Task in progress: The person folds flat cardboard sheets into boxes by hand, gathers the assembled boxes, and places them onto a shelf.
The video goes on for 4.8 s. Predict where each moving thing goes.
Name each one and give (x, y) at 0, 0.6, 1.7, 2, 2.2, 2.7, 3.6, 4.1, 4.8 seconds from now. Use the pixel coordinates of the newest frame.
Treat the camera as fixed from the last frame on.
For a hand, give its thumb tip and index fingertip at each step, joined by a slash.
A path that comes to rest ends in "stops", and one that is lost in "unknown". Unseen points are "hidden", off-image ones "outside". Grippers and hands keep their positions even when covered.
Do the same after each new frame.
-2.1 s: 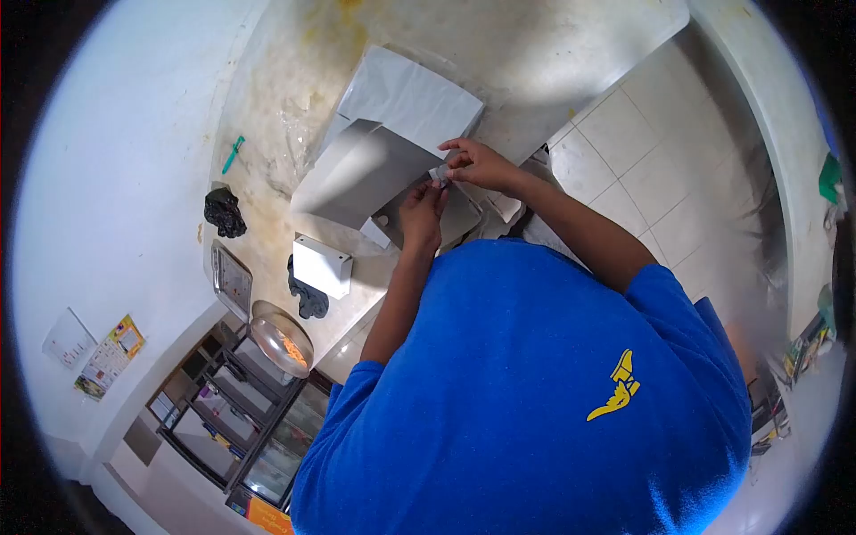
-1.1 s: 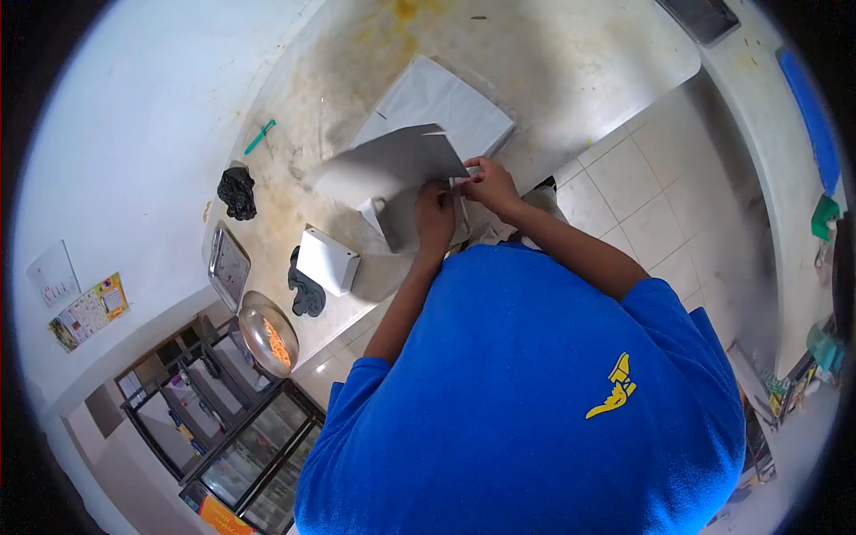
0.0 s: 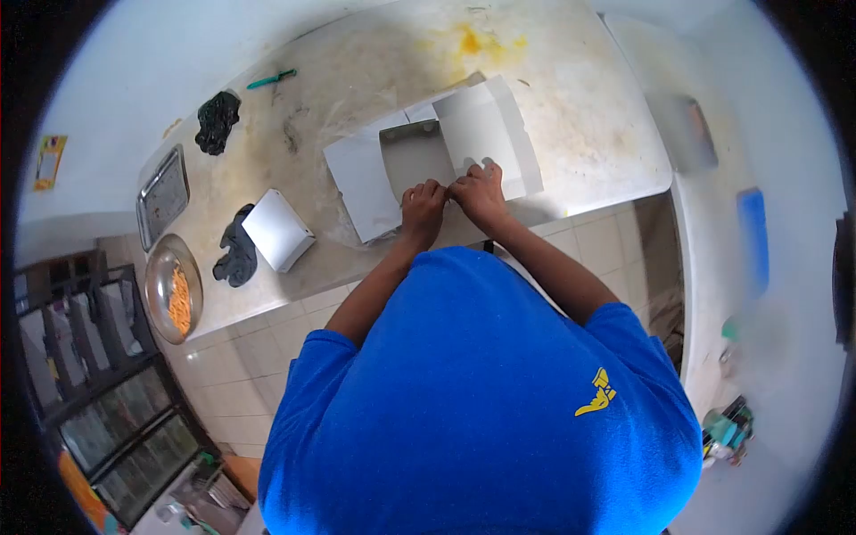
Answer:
white cardboard box with grey interior: (448, 150) (441, 132) (453, 170) (446, 170) (449, 170) (450, 173) (448, 188) stops
left hand: (443, 198)/(444, 193) (439, 188)/(438, 183) (396, 132)/(407, 132) (402, 141)/(401, 133) (419, 146)/(416, 135) (421, 144)/(420, 140) (405, 149)/(404, 145) (410, 147)/(412, 149) (412, 153)/(408, 146)
right hand: (457, 194)/(457, 193) (449, 186)/(448, 183) (499, 127)/(488, 124) (485, 135)/(473, 130) (475, 141)/(468, 134) (465, 140)/(479, 115) (428, 145)/(451, 126) (429, 146)/(451, 120) (425, 152)/(437, 125)

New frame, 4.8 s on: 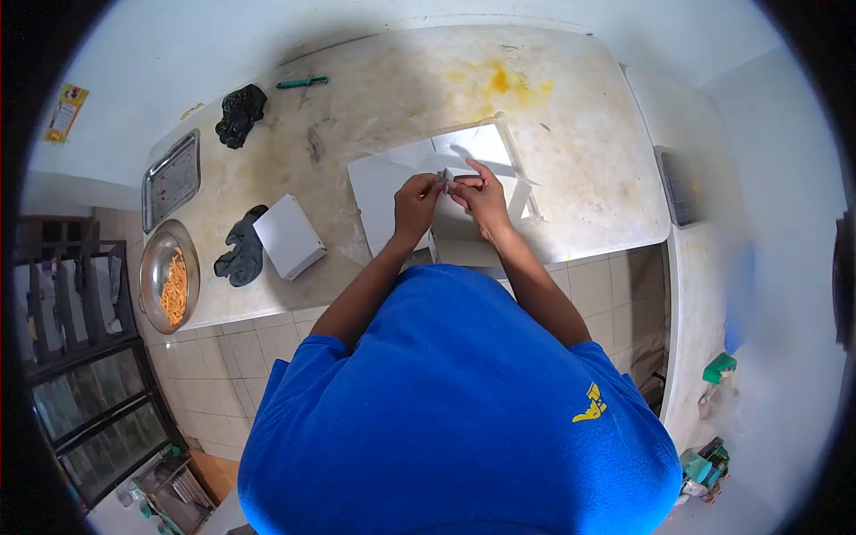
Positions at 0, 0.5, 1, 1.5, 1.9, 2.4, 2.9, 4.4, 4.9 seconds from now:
white cardboard box with grey interior: (471, 227) (472, 217) (475, 220) (477, 221) (472, 222) (481, 223) (489, 220) (476, 215) (451, 200)
left hand: (441, 184)/(438, 176) (446, 191)/(444, 175) (446, 187)/(439, 181) (448, 189)/(443, 181) (451, 190)/(455, 171) (442, 198)/(452, 186) (443, 187)/(440, 179) (433, 177)/(426, 177) (416, 160)/(399, 159)
right hand: (453, 185)/(466, 160) (452, 188)/(468, 154) (452, 189)/(477, 153) (453, 188)/(480, 155) (452, 189)/(478, 153) (444, 189)/(475, 156) (446, 188)/(468, 157) (511, 183)/(529, 164) (495, 177)/(500, 169)

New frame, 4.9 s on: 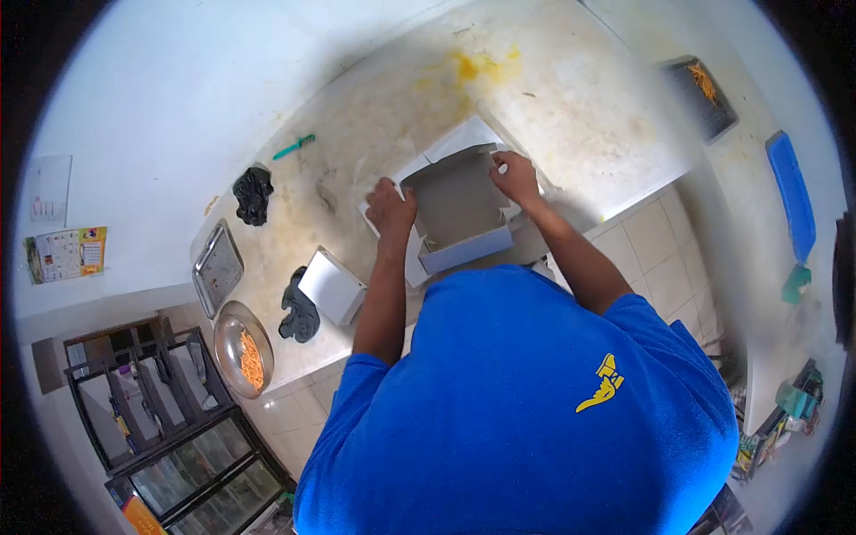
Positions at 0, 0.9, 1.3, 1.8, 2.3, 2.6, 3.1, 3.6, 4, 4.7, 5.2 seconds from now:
white cardboard box with grey interior: (457, 207) (444, 249) (443, 248) (438, 251) (432, 250) (431, 248) (431, 228) (429, 232) (432, 237) (429, 248) (428, 245)
left hand: (408, 184)/(393, 189) (429, 188)/(430, 197) (438, 183)/(438, 203) (420, 190)/(418, 202) (425, 201)/(435, 206) (421, 204)/(428, 201) (429, 176)/(422, 177) (425, 192)/(427, 189) (424, 207)/(417, 212) (410, 222)/(414, 226) (413, 218)/(415, 222)
right hand: (493, 168)/(495, 158) (462, 210)/(460, 206) (457, 211)/(455, 207) (452, 209)/(450, 206) (452, 206)/(452, 203) (449, 201)/(452, 199) (444, 198)/(443, 196) (444, 195)/(448, 197) (443, 201)/(445, 204) (432, 209)/(433, 212) (430, 206)/(433, 208)

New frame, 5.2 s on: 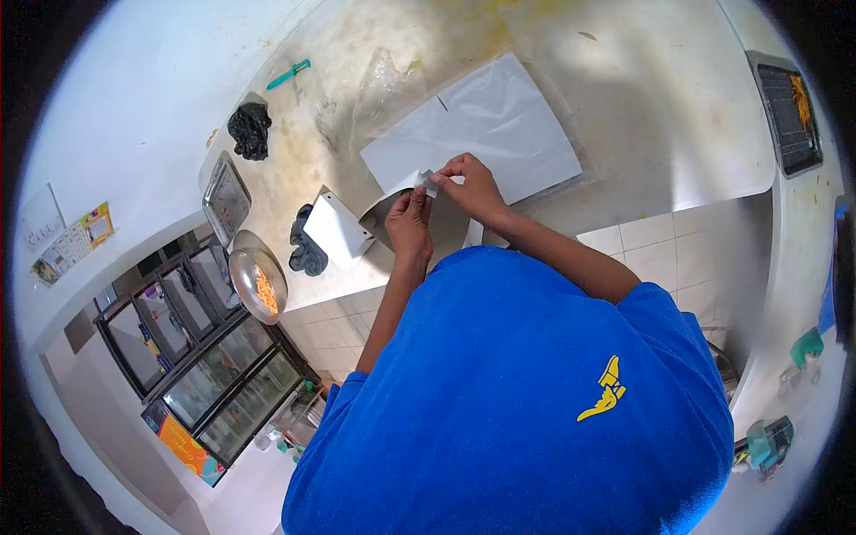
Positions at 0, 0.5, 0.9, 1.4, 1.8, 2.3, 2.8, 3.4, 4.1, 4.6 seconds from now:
white cardboard box with grey interior: (431, 223) (376, 187) (406, 181) (420, 180) (430, 169) (417, 220) (429, 249) (416, 206) (425, 255) (431, 247)
left hand: (416, 189)/(419, 190) (440, 181)/(435, 173) (467, 205)/(465, 198) (470, 225)/(472, 213) (473, 219)/(473, 212) (395, 207)/(379, 189) (393, 240)/(402, 233) (379, 206)/(384, 201) (379, 268)/(372, 237) (413, 267)/(405, 243)
right hand: (436, 179)/(442, 177) (451, 173)/(441, 171) (480, 213)/(474, 197) (489, 215)/(480, 213) (481, 198)/(496, 171) (425, 190)/(401, 168) (476, 236)/(447, 234) (446, 182)/(461, 169) (483, 219)/(451, 216) (462, 255)/(471, 216)

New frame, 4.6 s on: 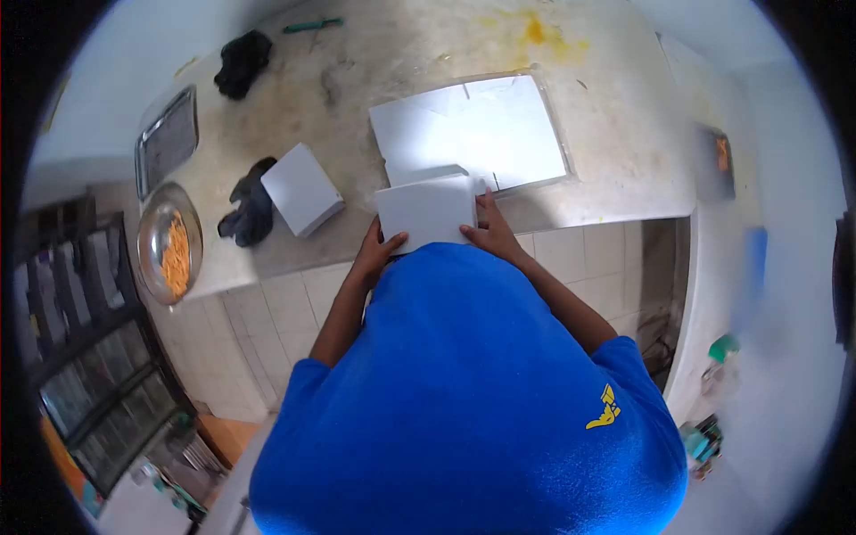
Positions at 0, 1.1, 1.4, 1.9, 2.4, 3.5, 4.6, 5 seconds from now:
white cardboard box with grey interior: (427, 211) (476, 190) (476, 181) (466, 180) (453, 166) (323, 149) (296, 184) (296, 184)
left hand: (404, 229)/(390, 209) (491, 238)/(488, 164) (487, 226)/(495, 160) (466, 219)/(479, 147) (457, 205)/(453, 133) (336, 185)/(277, 154) (398, 142)/(372, 135) (386, 139)/(373, 133)
right hand: (464, 220)/(475, 188) (498, 198)/(522, 160) (496, 184)/(517, 148) (477, 203)/(501, 146) (462, 191)/(486, 141) (508, 131)/(477, 93) (529, 166)/(543, 140) (537, 175)/(545, 146)

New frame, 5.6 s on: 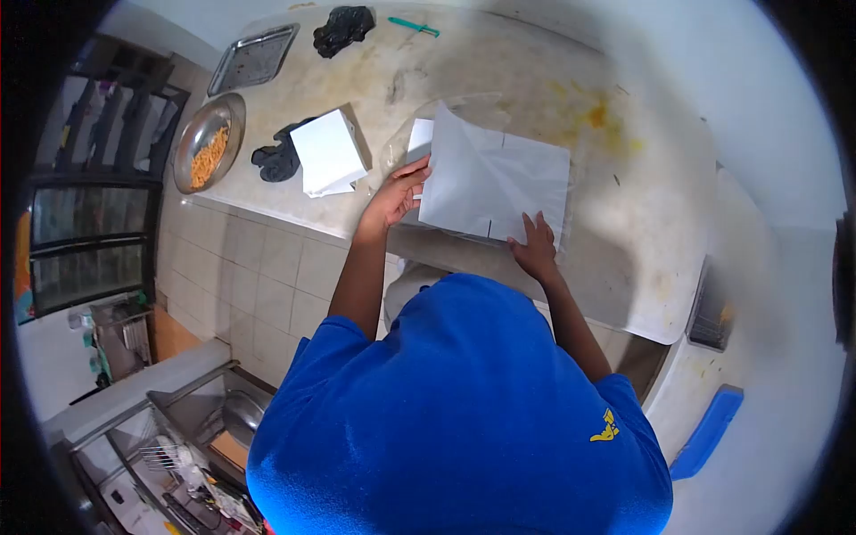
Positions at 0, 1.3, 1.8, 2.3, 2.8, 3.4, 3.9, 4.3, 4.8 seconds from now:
flat white cardboard sheet: (487, 181) (473, 181) (464, 172) (360, 137) (414, 93) (340, 138) (318, 131) (373, 164) (489, 182)
flat cardboard sheet with grey back: hidden hidden hidden hidden (458, 75) (522, 144) (655, 206) (664, 236) (721, 193)
clear plastic wrapper of cardboard sheets: (491, 181) (472, 169) (493, 173) (493, 173) (493, 173) (493, 173) (493, 173) (493, 173) hidden
left hand: (425, 170)/(432, 159) (425, 174)/(437, 164) (395, 166)/(400, 169) (304, 103)/(313, 98) (456, 144)/(450, 130) (269, 140)/(255, 121) (242, 137)/(236, 119) (306, 148)/(306, 132) (421, 166)/(414, 153)
right hand: (508, 242)/(525, 215) (425, 198)/(445, 171) (485, 212)/(498, 189) (488, 209)/(507, 188) (469, 99)/(469, 79) (600, 138)/(600, 128) (713, 256)/(721, 251) (715, 286)/(722, 279) (769, 318)/(770, 308)

